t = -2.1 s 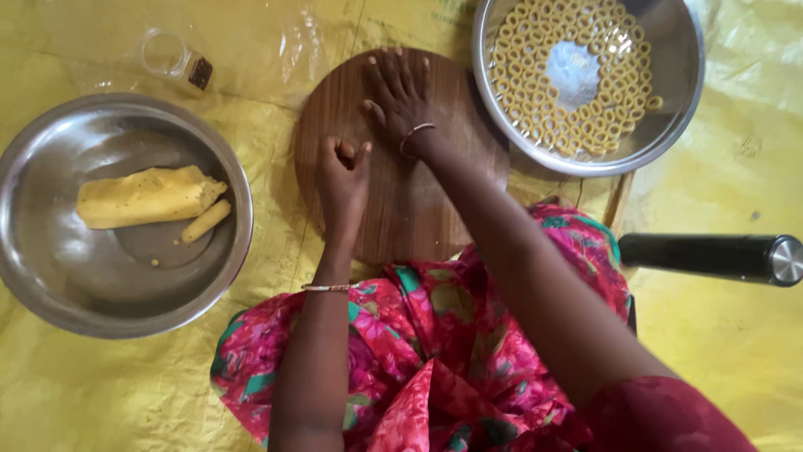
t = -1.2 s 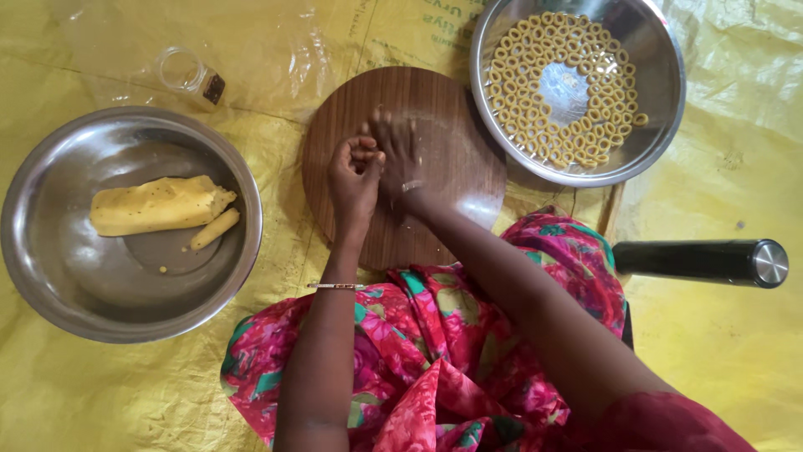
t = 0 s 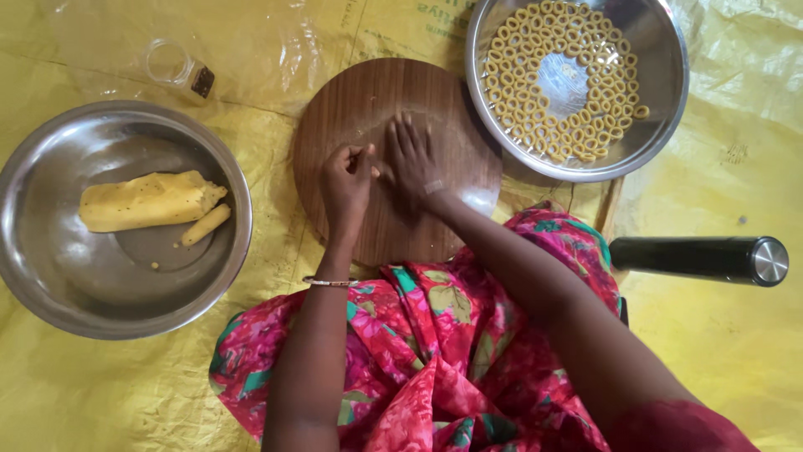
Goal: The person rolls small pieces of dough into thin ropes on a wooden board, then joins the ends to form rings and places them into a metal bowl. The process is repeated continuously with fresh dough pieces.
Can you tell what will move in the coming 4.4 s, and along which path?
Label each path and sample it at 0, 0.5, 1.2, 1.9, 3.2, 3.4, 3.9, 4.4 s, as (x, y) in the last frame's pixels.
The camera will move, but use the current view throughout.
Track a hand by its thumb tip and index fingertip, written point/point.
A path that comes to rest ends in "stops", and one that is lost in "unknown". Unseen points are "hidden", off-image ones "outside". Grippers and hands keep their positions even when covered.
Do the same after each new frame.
yellow dough rope: hidden hidden (394, 183) hidden (412, 197) stops
left hand: (370, 151)/(368, 152) (375, 157)/(367, 154) (381, 154)/(377, 159) (368, 147)/(368, 144) (364, 183)/(359, 167) (359, 327)/(358, 314) outside outside
right hand: (378, 164)/(395, 119) (381, 137)/(389, 94) (402, 197)/(392, 179) (393, 127)/(398, 83) (393, 239)/(382, 204) stops

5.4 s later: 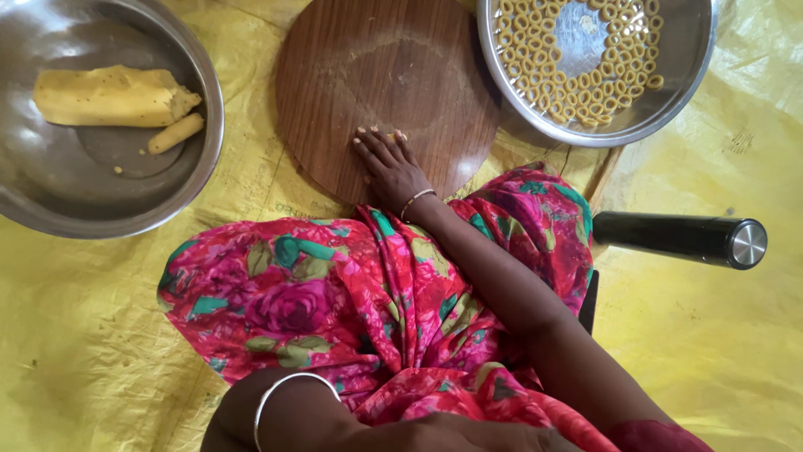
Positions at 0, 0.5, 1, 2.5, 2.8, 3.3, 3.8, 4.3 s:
yellow dough rope: (394, 136) (395, 132) (395, 129) hidden (384, 98) (410, 101) (410, 107) (410, 113)
right hand: (369, 176)/(358, 137) (370, 176)/(359, 137) (370, 173)/(359, 131) (352, 144)/(349, 99) (330, 80)/(333, 27) (423, 114)/(418, 91) outside (384, 154)/(399, 108)

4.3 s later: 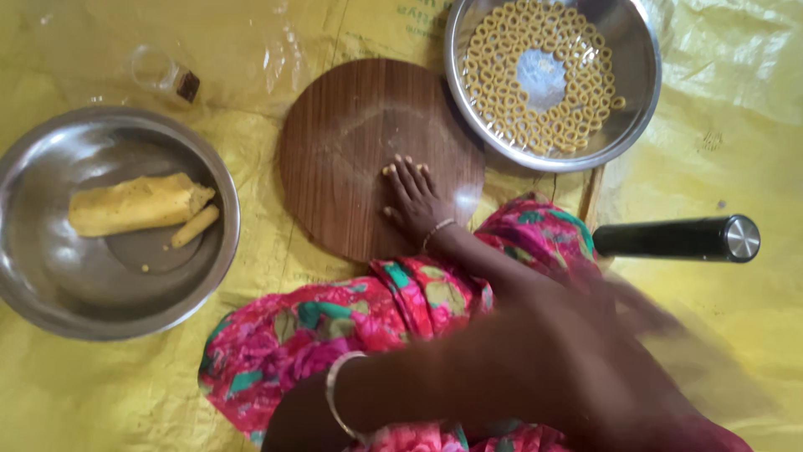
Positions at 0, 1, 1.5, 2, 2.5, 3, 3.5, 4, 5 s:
yellow dough rope: (404, 168) (415, 151) (409, 128) (386, 163) (396, 155) (388, 129) (401, 159) (396, 152) (387, 135)
left hand: (508, 324)/(524, 311) (342, 143)/(346, 135) (346, 136)/(351, 128) stops
right hand: (387, 209)/(394, 166) (372, 172)/(378, 132) (354, 117)/(363, 74) (389, 192)/(406, 151) (394, 185)/(405, 136) (364, 142)/(377, 95) (386, 208)/(390, 161) (368, 191)/(366, 149) (339, 165)/(337, 125)

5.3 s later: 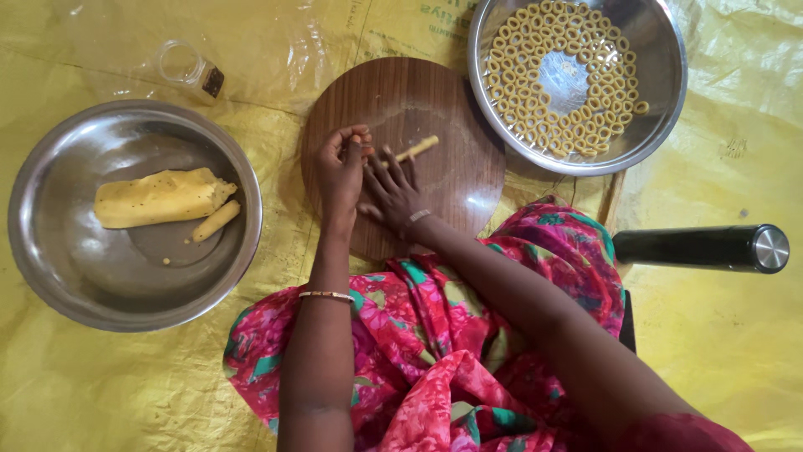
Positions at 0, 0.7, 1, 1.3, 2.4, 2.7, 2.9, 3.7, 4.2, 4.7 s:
yellow dough rope: (404, 154) (406, 137) (411, 161) (409, 132) (416, 167) (411, 144) (413, 148) (415, 164) (407, 131) (413, 161)
left hand: (359, 133)/(366, 127) (362, 140)/(368, 134) (365, 139)/(372, 135) (362, 141)/(371, 137) (367, 140)/(376, 136) (367, 138)/(375, 134) (367, 138)/(374, 134) (354, 136)/(347, 122) (343, 130)/(332, 117) (333, 128)/(326, 116)
right hand: (363, 207)/(366, 165) (401, 149)/(420, 100) (423, 193)/(439, 140) (405, 149)/(426, 96) (425, 212)/(434, 162) (387, 172)/(401, 120) (390, 183)/(406, 129) (408, 207)/(416, 158) (355, 159)/(365, 111) (371, 223)/(373, 171)

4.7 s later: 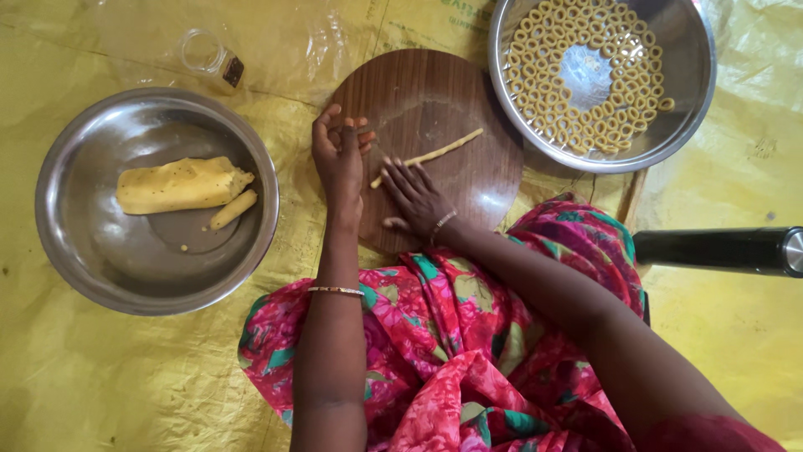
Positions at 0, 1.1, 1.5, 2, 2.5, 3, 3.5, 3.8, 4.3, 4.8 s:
yellow dough rope: (427, 157) (421, 143) (428, 151) (428, 151) (428, 149) (443, 128) (439, 115) (439, 137) (438, 131) (433, 129)
steel bowl of dough rings: (602, 65) (602, 65) (612, 68) (643, 57) stops
left hand: (347, 121)/(340, 109) (345, 124)/(337, 110) (361, 127)/(350, 116) (367, 132)/(357, 120) (369, 127)/(358, 117) (368, 125)/(357, 115) (364, 123)/(355, 110) (365, 124)/(354, 113) (362, 120)/(351, 108) (355, 116)/(342, 107)
right hand: (382, 218)/(385, 166) (366, 213)/(363, 164) (503, 136)/(518, 99) (559, 133)/(572, 121) (483, 147)/(483, 132) (499, 132)/(501, 101) (402, 144)/(419, 102) (414, 180)/(424, 138) (382, 183)/(389, 140) (369, 178)/(381, 132)

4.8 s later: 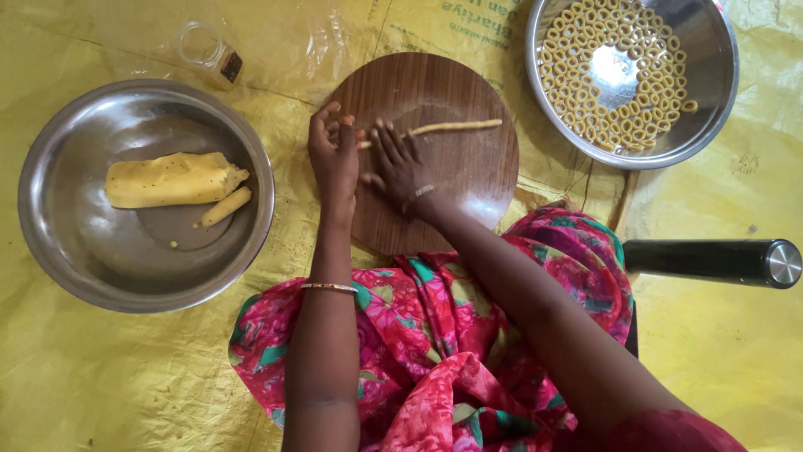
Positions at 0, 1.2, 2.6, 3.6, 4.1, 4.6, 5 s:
yellow dough rope: (429, 128) (427, 149) (427, 147) (427, 145) (425, 144) stops
left hand: (350, 114)/(338, 104) (336, 112)/(325, 100) (322, 117)/(311, 101) stops
right hand: (364, 175)/(377, 130) (358, 202)/(355, 164) (338, 181)/(332, 146) (340, 192)/(341, 150) (344, 183)/(351, 140) (343, 178)/(357, 132) (352, 203)/(363, 158)

